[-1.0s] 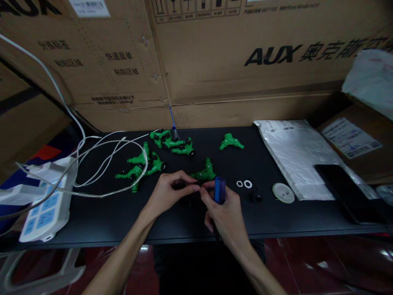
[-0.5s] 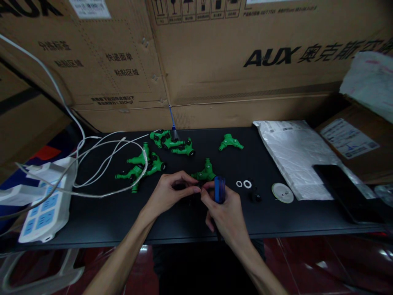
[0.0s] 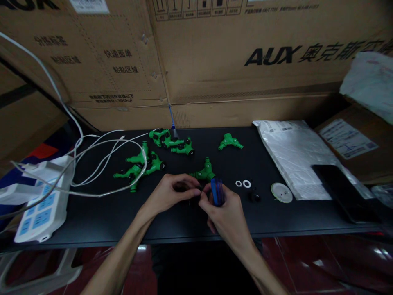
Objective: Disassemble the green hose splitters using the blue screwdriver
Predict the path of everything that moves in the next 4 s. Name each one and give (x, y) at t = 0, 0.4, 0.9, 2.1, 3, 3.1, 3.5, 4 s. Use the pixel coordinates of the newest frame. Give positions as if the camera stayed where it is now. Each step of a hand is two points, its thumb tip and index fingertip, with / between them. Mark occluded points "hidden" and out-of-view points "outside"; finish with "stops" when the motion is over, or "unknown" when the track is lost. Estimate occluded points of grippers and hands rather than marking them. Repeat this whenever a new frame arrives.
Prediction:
blue screwdriver: (217, 197) (215, 195) (238, 201) (280, 201) (302, 166) (290, 164) (267, 168) (260, 163)
left hand: (200, 192)/(200, 187) (192, 185)/(190, 182) (193, 194)/(196, 185) (202, 207)/(208, 192) (216, 183)/(217, 165) (216, 183)/(217, 165) (217, 186)/(216, 163) (214, 190)/(214, 168)
right hand: (197, 194)/(202, 195) (199, 196)/(203, 197) (218, 187)/(218, 192) (295, 166)/(281, 177) (344, 173)/(303, 164) (305, 174)/(282, 166) (265, 182)/(253, 168) (259, 175)/(250, 164)

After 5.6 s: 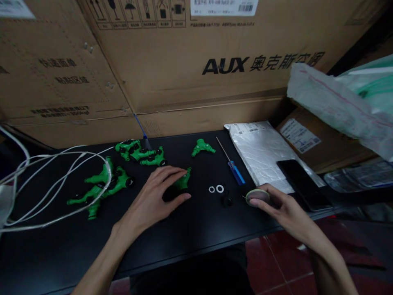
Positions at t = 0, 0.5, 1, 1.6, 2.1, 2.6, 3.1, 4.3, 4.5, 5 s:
green Y-shaped hose splitter: (182, 181) (180, 181) (180, 181) (180, 181) (180, 181) (180, 181) (183, 177) (183, 172) stops
round green pin badge with metal back: (257, 196) (253, 203) (264, 220) (244, 209) (238, 208) (252, 206) (244, 185) (208, 157) stops
larger white washer: (220, 188) (219, 190) (215, 197) (215, 198) (217, 194) (216, 192) stops
left hand: (191, 197)/(191, 175) (222, 205)/(224, 192) (214, 213)/(217, 197) (207, 215)/(215, 198) (213, 216)/(220, 198) (230, 198)/(231, 184) (190, 180)/(184, 174) (184, 164)/(192, 166) stops
right hand: (251, 201)/(251, 199) (248, 201)/(244, 204) (252, 217)/(248, 214) (240, 207)/(233, 205) (231, 207)/(228, 206) (248, 203)/(244, 202) (237, 183)/(231, 183) (194, 160)/(195, 166) (193, 162)/(195, 169) (193, 163)/(193, 169)

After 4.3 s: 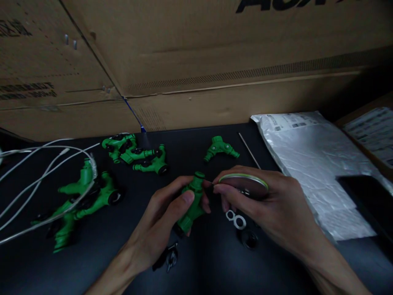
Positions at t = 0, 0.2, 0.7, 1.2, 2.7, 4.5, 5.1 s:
green Y-shaped hose splitter: (192, 205) (193, 208) (194, 213) (198, 216) (170, 204) hidden (198, 239)
round green pin badge with metal back: (244, 184) (243, 186) (241, 187) (239, 200) (244, 200) outside (296, 202)
left hand: (195, 188)/(207, 185) (199, 189)/(208, 184) (198, 192)/(212, 187) (198, 191)/(213, 184) (185, 190)/(189, 182) unknown
right hand: (213, 184)/(214, 195) (211, 188)/(215, 202) (210, 189)/(210, 200) (216, 197)/(208, 191) (201, 210)/(209, 202) (333, 212)/(353, 199) (247, 207)/(249, 187)

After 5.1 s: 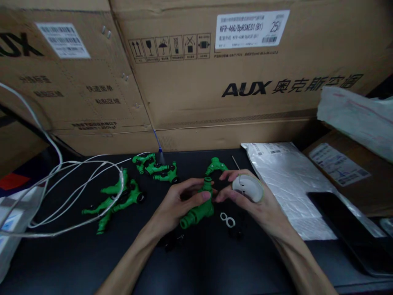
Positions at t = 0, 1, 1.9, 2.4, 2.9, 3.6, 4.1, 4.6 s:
round green pin badge with metal back: (247, 188) (227, 182) (230, 182) (232, 187) (237, 188) (238, 189) (237, 195) (235, 201)
left hand: (213, 194)/(214, 185) (206, 185)/(210, 182) (207, 187)/(211, 188) (209, 187)/(211, 193) (203, 189)/(208, 195) (201, 189)/(208, 194) (201, 194)/(205, 197) (203, 191)/(203, 197)
right hand: (226, 192)/(227, 182) (212, 185)/(210, 186) (212, 186)/(213, 191) (213, 190)/(212, 191) (215, 191)/(216, 198) (215, 190)/(215, 193) (220, 194)/(216, 193) (224, 200)/(214, 187)

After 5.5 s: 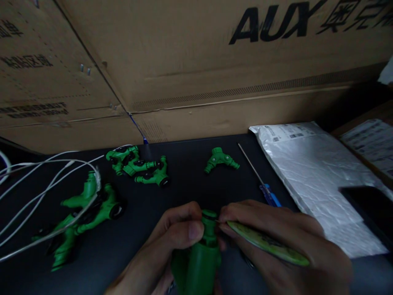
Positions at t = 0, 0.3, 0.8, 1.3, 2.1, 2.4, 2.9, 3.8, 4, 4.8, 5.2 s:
green Y-shaped hose splitter: (200, 262) (203, 261) (200, 262) (200, 260) (199, 260) (192, 268) (201, 261) (182, 243) (171, 237) (169, 241) (188, 254)
round green pin badge with metal back: (268, 243) (267, 244) (261, 242) (253, 247) (241, 253) (240, 253) (241, 254) (262, 254) (251, 226) outside (276, 280)
left hand: (200, 225)/(203, 233) (207, 227)/(204, 231) (203, 230)/(207, 225) (211, 224)/(213, 226) (208, 212)/(217, 207) (207, 218)/(218, 212) (207, 217)/(225, 205) (192, 192)/(203, 228) (178, 184)/(194, 202) (161, 184)/(183, 186) (175, 184)/(189, 196)

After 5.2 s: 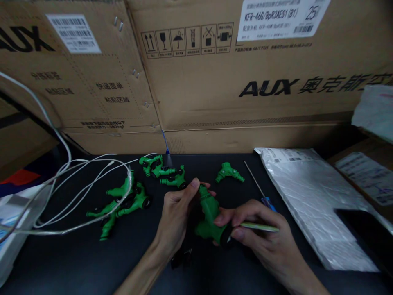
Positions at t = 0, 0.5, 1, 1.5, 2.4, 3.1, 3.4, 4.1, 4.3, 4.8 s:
green Y-shaped hose splitter: (211, 220) (224, 234) (239, 236) (312, 220) (224, 201) (226, 210) (224, 210) (231, 213) (223, 207) (227, 204)
round green pin badge with metal back: (259, 227) (268, 219) (287, 219) outside (330, 273) (290, 270) (289, 269) (284, 277) stops
left hand: (202, 180)/(209, 191) (201, 189)/(207, 197) (206, 185)/(210, 191) (259, 228)/(261, 226) (226, 220)/(229, 209) (224, 231)/(223, 211) (222, 225)/(226, 215) (212, 216)/(213, 202) (209, 209)/(216, 192) (212, 204)/(213, 193)
right hand: (227, 234)/(233, 227) (257, 234)/(253, 226) (280, 227)/(274, 221) (358, 233)/(354, 228) (298, 250)/(291, 243) (279, 277)/(277, 247) (279, 279)/(276, 246) (229, 216)/(226, 205) (219, 210)/(218, 197) (212, 210)/(212, 200)

